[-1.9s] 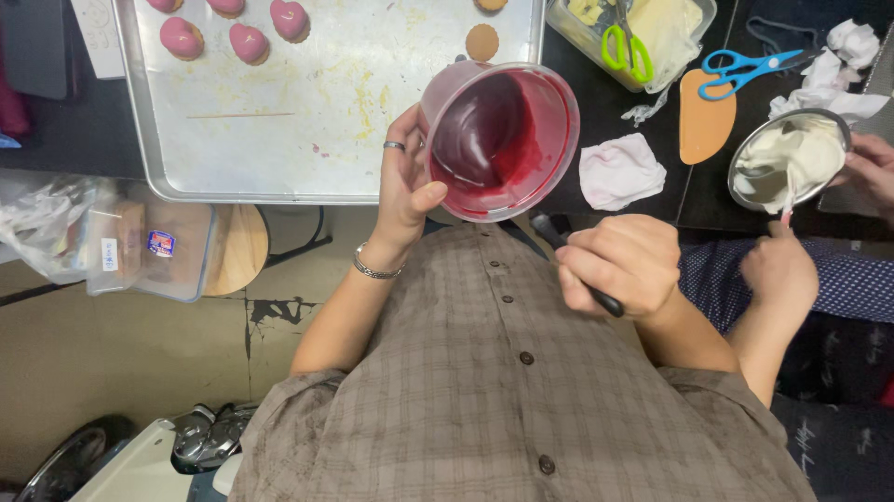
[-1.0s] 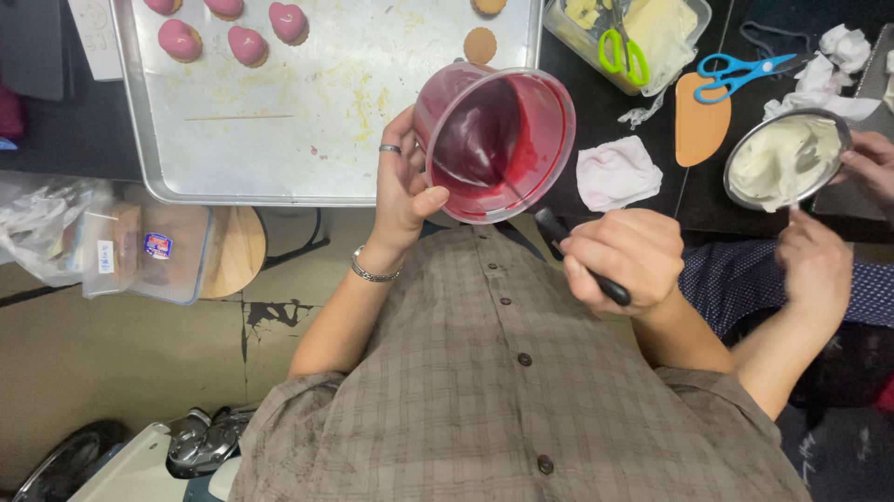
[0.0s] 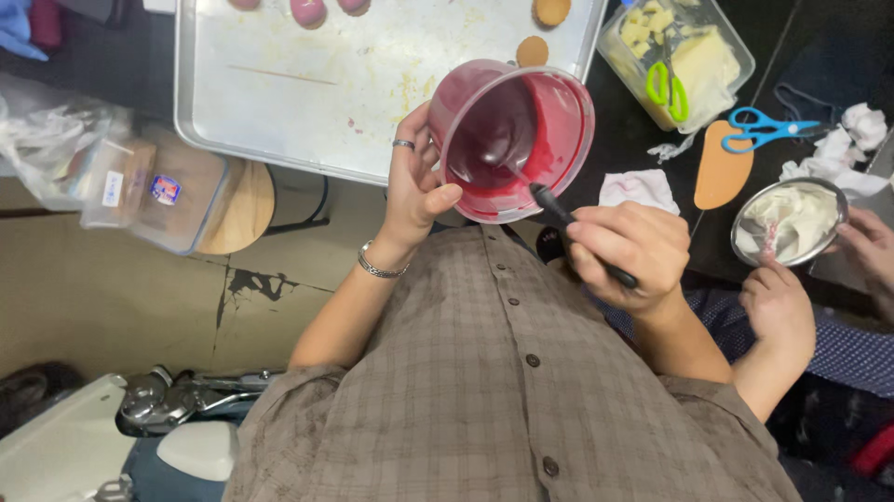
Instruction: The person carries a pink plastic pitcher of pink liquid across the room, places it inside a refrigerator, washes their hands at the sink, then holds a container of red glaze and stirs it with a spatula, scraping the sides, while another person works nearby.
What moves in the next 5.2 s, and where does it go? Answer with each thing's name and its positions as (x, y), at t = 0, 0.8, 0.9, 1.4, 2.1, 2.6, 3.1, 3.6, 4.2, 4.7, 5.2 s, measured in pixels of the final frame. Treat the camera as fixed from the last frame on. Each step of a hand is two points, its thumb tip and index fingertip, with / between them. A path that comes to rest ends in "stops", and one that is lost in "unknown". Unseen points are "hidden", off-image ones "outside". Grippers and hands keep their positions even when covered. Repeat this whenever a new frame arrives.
clear plastic container of red glaze: (511, 141) (427, 139) (425, 140) (425, 142) (431, 146) (432, 146) (430, 144) (427, 143) (421, 141) (423, 137) (414, 130)
metal spatula with black handle: (541, 194) (480, 184) (461, 209) (475, 197) (461, 189) (475, 207) (463, 223) (496, 162) (542, 144) (602, 110) (603, 109)
left hand: (453, 188)/(431, 99) (386, 204)/(349, 123) (383, 203)/(346, 122) (384, 206)/(347, 125) (387, 209)/(351, 127) (391, 210)/(353, 130) (390, 208)/(350, 125) (386, 215)/(342, 125) (372, 217)/(334, 126) (358, 210)/(356, 130) (336, 190)/(369, 129)
right hand: (575, 236)/(581, 229) (507, 211)/(507, 208) (505, 238)/(503, 231) (516, 219)/(517, 213) (512, 215)/(512, 205) (513, 228)/(512, 222) (507, 251)/(506, 243) (537, 201)/(539, 191) (657, 136)/(637, 133) (750, 95)/(712, 97) (753, 92)/(714, 95)

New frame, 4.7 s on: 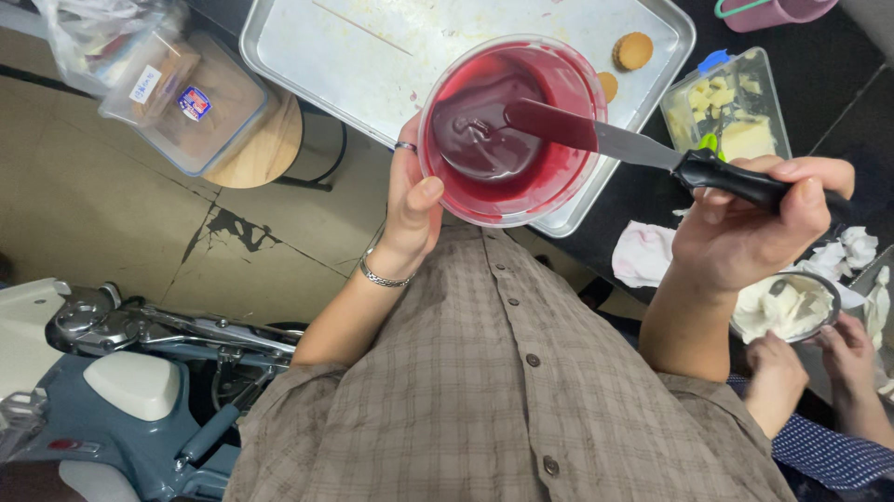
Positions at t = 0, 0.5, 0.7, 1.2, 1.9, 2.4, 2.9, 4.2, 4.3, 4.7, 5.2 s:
clear plastic container of red glaze: (511, 131) (500, 121) (498, 116) (493, 129) (488, 102) (482, 113) (494, 108) (485, 94) (474, 88) (444, 78) (461, 74)
metal spatula with black handle: (673, 160) (676, 159) (669, 153) (649, 156) (649, 155) (584, 135) (588, 130) (594, 126) (598, 127) (638, 125) (558, 149)
left hand: (434, 181)/(438, 104) (412, 155)/(450, 107) (413, 138)/(467, 123) (458, 176)/(420, 111) (426, 168)/(412, 98) (467, 193)/(395, 98) (438, 164)/(419, 103) (421, 142)/(435, 104) (415, 135)/(422, 100) (394, 124)/(398, 95) (404, 116)/(419, 91)
right hand: (820, 188)/(782, 180) (825, 186)/(786, 178) (804, 175)/(770, 169) (771, 177)/(742, 171) (759, 181)/(745, 178) (648, 168)/(653, 160) (685, 128)/(664, 141) (688, 131)/(674, 141) (686, 132)/(674, 139) (736, 126)/(720, 140) (595, 198)/(600, 189)

